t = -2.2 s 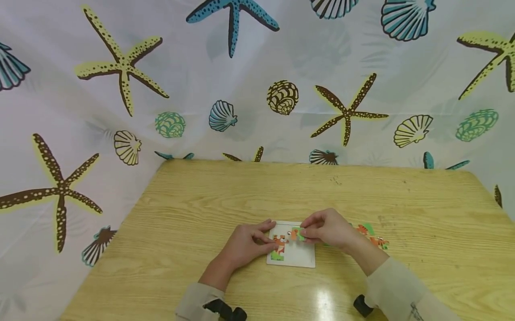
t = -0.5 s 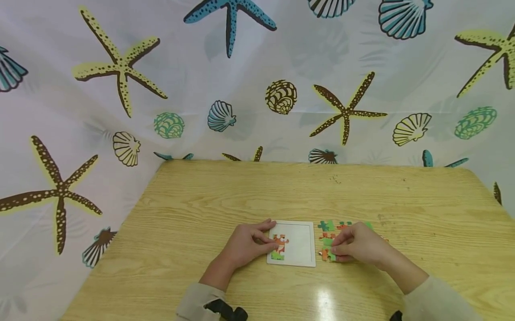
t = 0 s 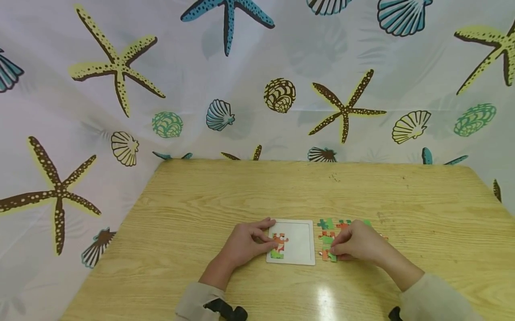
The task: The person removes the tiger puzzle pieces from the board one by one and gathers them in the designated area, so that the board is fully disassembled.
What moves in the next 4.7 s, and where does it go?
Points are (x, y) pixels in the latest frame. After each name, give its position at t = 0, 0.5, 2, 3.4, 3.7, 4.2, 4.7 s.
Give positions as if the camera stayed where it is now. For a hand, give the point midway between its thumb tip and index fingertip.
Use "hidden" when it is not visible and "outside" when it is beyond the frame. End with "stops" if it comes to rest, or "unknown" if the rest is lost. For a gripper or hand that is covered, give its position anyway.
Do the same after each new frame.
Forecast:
right hand: (310, 243) (312, 244) (280, 229) (270, 228) (267, 228) (269, 226) (271, 225)

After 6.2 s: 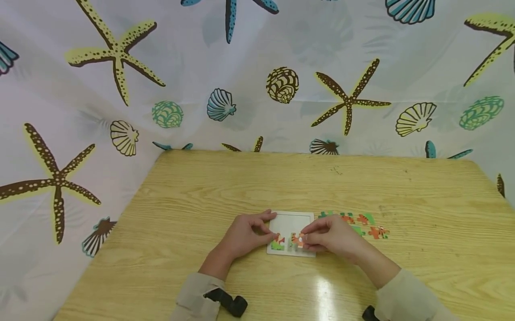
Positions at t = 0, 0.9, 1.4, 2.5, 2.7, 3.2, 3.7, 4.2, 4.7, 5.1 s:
orange and white puzzle piece: (298, 240) (320, 242) (333, 242) (352, 249) (353, 249) (353, 249) (354, 249) stops
right hand: (284, 228) (303, 230) (315, 231) (334, 238) (335, 238) (334, 238) (335, 238) (334, 233) (305, 232) (293, 231)

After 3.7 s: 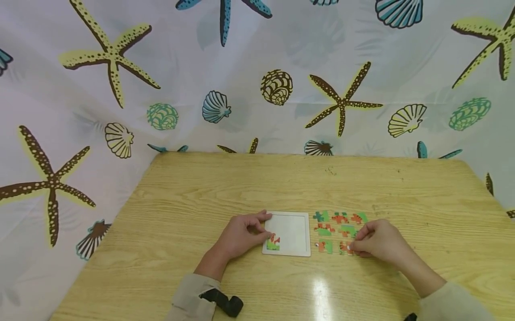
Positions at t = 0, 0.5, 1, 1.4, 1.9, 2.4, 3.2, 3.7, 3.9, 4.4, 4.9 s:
mostly green corner puzzle piece: (273, 244) (273, 244) (273, 244) (273, 244) (273, 244) (273, 244) (273, 244) (273, 243) (274, 240) (276, 238) (283, 235)
right hand: (330, 237) (328, 233) (300, 232) (288, 231) (274, 233) (267, 230) (262, 229) (259, 227) (259, 226) (264, 226) (270, 222)

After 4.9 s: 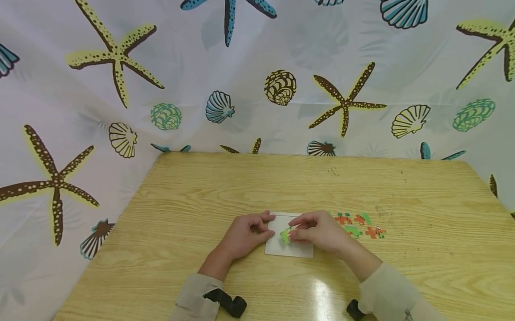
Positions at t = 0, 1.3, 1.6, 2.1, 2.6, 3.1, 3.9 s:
mostly green corner puzzle piece: (286, 235) (320, 233) (326, 234) (335, 235) (344, 237) (353, 237) (365, 242)
right hand: (273, 223) (304, 222) (309, 222) (317, 224) (325, 225) (334, 227) (345, 232)

